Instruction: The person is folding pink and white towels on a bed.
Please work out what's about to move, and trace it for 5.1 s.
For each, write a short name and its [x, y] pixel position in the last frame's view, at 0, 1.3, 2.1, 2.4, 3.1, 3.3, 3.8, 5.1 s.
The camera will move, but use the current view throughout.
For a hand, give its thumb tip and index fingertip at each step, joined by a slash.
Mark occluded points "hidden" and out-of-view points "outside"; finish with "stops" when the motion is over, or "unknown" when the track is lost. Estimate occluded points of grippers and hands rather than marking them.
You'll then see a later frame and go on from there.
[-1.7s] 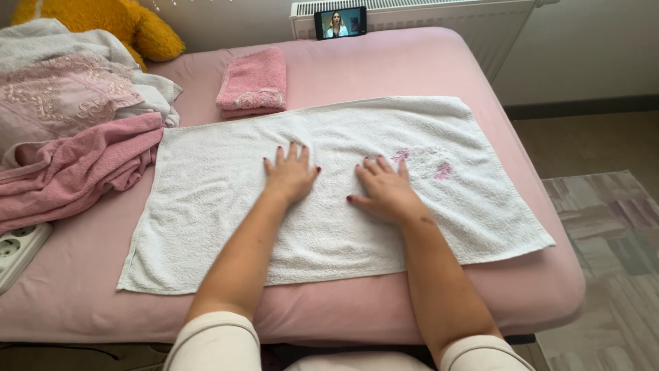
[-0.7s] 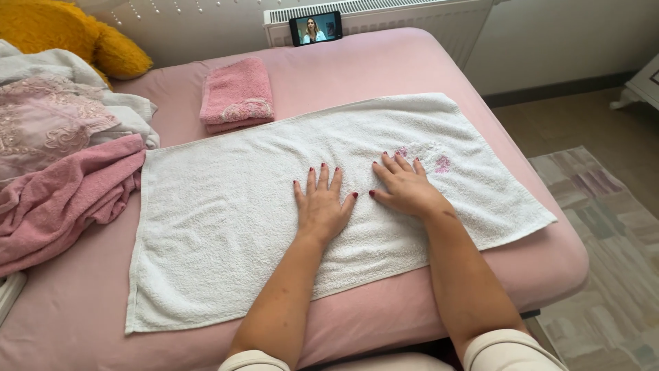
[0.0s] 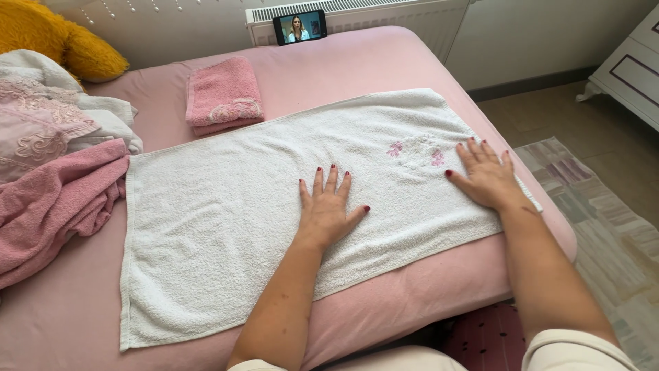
right hand: [445, 172]/[455, 145] [383, 101]/[392, 84] [374, 117]/[387, 96] [388, 97]/[396, 82] [386, 106]/[397, 98] [385, 110]/[411, 100] [382, 108]/[405, 89] [418, 142]/[431, 122]

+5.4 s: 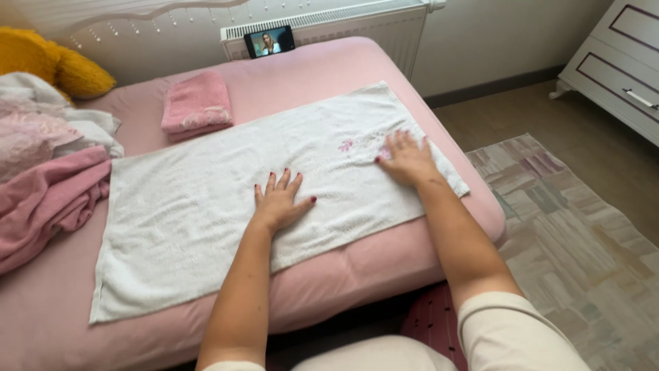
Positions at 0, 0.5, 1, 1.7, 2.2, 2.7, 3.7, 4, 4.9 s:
left hand: [315, 199]/[299, 172] [333, 216]/[305, 189] [342, 248]/[317, 212] [305, 219]/[280, 187] [236, 247]/[199, 232] [236, 256]/[195, 239] [184, 228]/[149, 221] [184, 242]/[155, 228] [181, 255]/[157, 243]
right hand: [378, 158]/[388, 135] [370, 183]/[378, 154] [377, 217]/[393, 178] [335, 235]/[337, 200] [323, 220]/[326, 193] [253, 277]/[243, 234] [255, 275]/[238, 259] [255, 272]/[243, 243] [275, 308]/[266, 263]

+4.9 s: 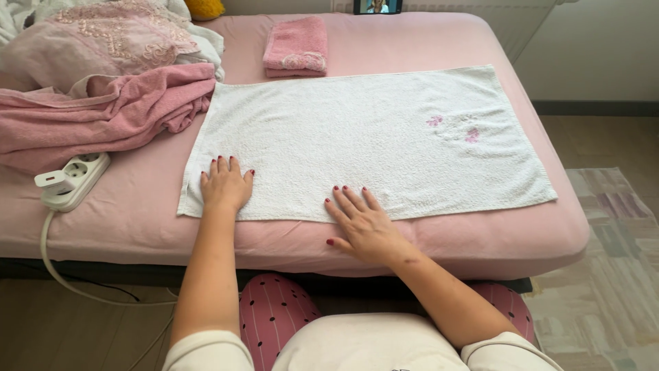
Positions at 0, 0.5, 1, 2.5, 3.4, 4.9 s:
white towel with pink embroidery: [360, 142] [360, 142] [360, 142] [360, 142] [377, 136] [413, 142]
left hand: [251, 173]/[232, 157] [250, 186]/[227, 170] [246, 187]/[224, 172] [241, 196]/[212, 180] [229, 153]/[220, 144] [442, 76]/[425, 75]
right hand: [328, 239]/[328, 199] [355, 225]/[358, 192] [405, 234]/[423, 198] [357, 185]/[362, 157] [360, 220]/[361, 187] [491, 179]/[482, 154]

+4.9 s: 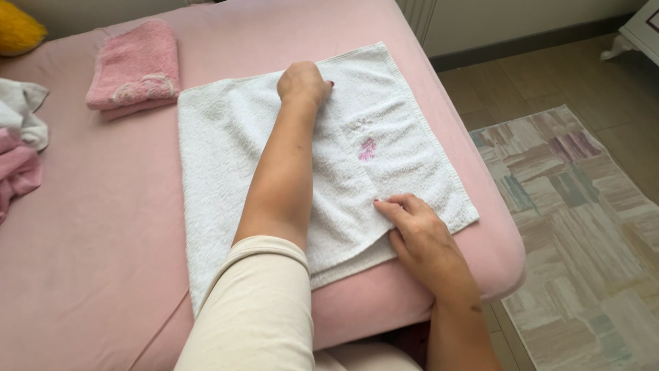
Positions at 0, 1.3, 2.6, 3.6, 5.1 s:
left hand: [332, 85]/[314, 84] [286, 49]/[292, 64] [307, 51]/[306, 74] [318, 114]/[317, 115] [312, 108]/[317, 119]
right hand: [392, 229]/[376, 200] [341, 266]/[354, 272] [367, 225]/[368, 228] [373, 234]/[391, 235] [322, 257]/[331, 264]

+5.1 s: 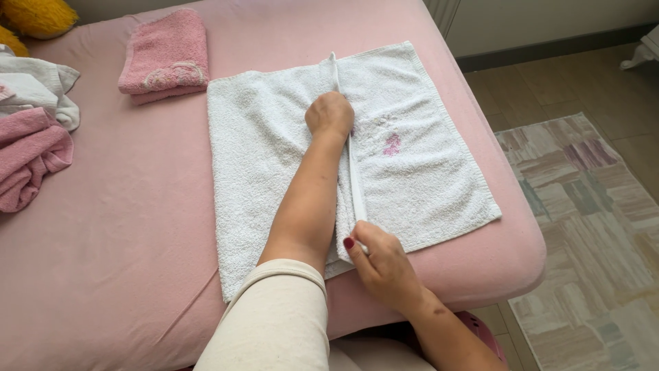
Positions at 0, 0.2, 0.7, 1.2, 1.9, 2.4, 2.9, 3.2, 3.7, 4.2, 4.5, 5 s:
white towel with pink embroidery: [342, 160] [342, 160] [342, 157] [362, 156] [355, 145] [365, 140] [357, 135] [357, 131] [370, 139] [368, 151] stops
left hand: [339, 99]/[342, 111] [338, 103]/[340, 110] [335, 91]/[330, 100] [379, 52]/[372, 64] [390, 50]/[386, 43] [394, 45]/[396, 45] [390, 39]/[392, 40] [384, 44]/[392, 45] [386, 34]/[390, 36] [362, 29]/[366, 18] [376, 48]/[380, 44] [376, 36]/[382, 32]
right hand: [350, 236]/[357, 245] [344, 245]/[356, 251] [373, 226]/[371, 225] [432, 222]/[442, 226] [466, 201]/[485, 204] [479, 196]/[496, 204] [460, 221]/[479, 233] [440, 230]/[465, 239] [504, 206]/[513, 225] [485, 216]/[492, 215] [457, 220]/[474, 211] [483, 214]/[492, 217]

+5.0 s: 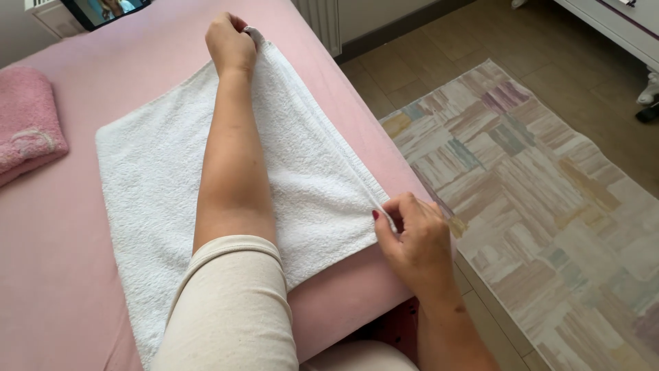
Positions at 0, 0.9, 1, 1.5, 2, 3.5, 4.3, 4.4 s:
left hand: [239, 34]/[243, 29] [260, 48]/[258, 31] [264, 55]/[264, 33] [334, 119]/[303, 86] [343, 105]/[305, 80] [224, 248]/[189, 213] [265, 302]/[245, 252] [256, 277]/[236, 230]
right hand: [375, 214]/[384, 215] [392, 209]/[399, 201] [387, 211]/[397, 198] [360, 215]/[354, 200] [373, 213]/[366, 201] [349, 230]/[353, 198] [315, 246]/[342, 199] [293, 255]/[309, 205]

